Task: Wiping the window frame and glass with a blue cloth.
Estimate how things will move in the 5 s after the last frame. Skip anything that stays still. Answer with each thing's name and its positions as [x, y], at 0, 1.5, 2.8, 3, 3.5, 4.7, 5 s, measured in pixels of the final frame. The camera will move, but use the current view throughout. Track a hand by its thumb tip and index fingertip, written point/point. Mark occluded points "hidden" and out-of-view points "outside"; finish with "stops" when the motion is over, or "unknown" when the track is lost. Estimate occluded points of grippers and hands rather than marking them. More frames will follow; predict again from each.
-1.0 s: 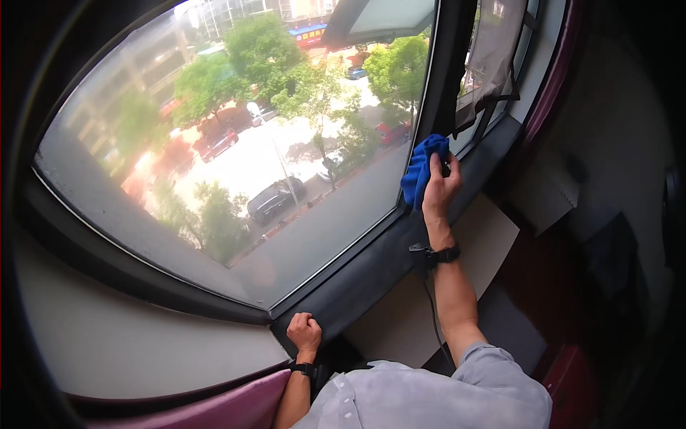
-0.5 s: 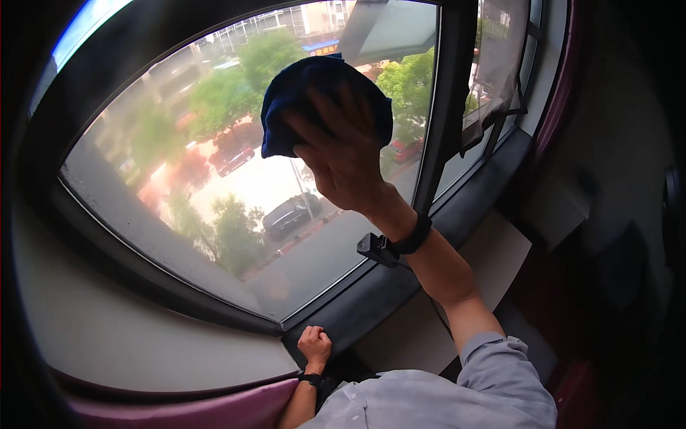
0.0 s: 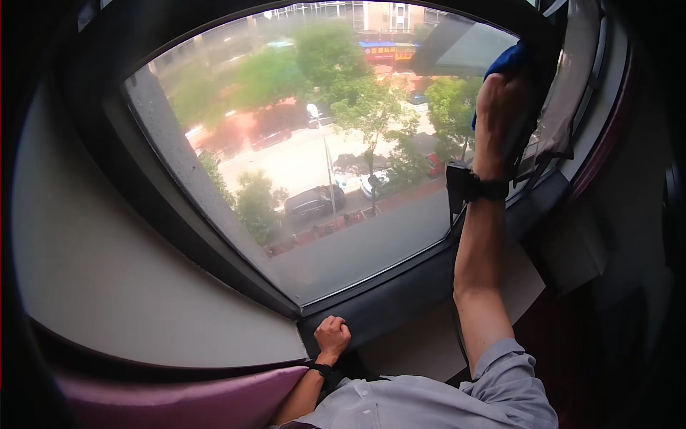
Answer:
blue cloth: [504, 71] [384, 153] [500, 101] [484, 155] [423, 246] [315, 266] [459, 221]
right hand: [525, 71]/[535, 58] [364, 187]/[365, 161] [474, 95]/[501, 76] [478, 153]/[499, 143] [432, 243]/[429, 242] [316, 278]/[305, 272] [445, 220]/[448, 213]

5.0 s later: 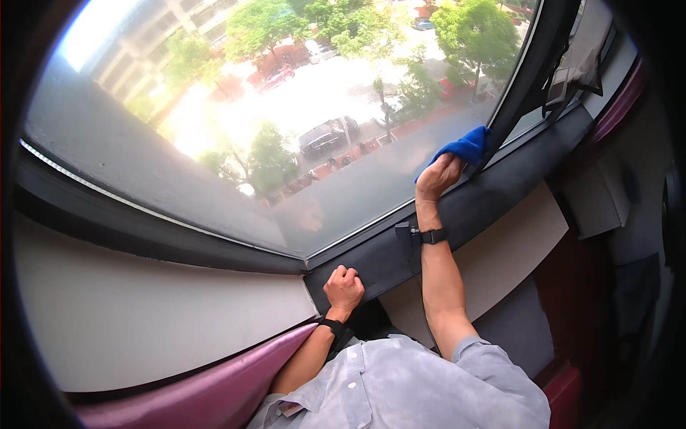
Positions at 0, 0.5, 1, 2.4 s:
blue cloth: [461, 150] [427, 117] [342, 216] [261, 309]
left hand: [353, 274]/[353, 274] [352, 275]/[353, 274] [354, 274]/[352, 275] [340, 265]/[344, 264]
right hand: [443, 151]/[447, 141] [398, 147]/[411, 119] [319, 233]/[324, 218] [270, 310]/[259, 295]

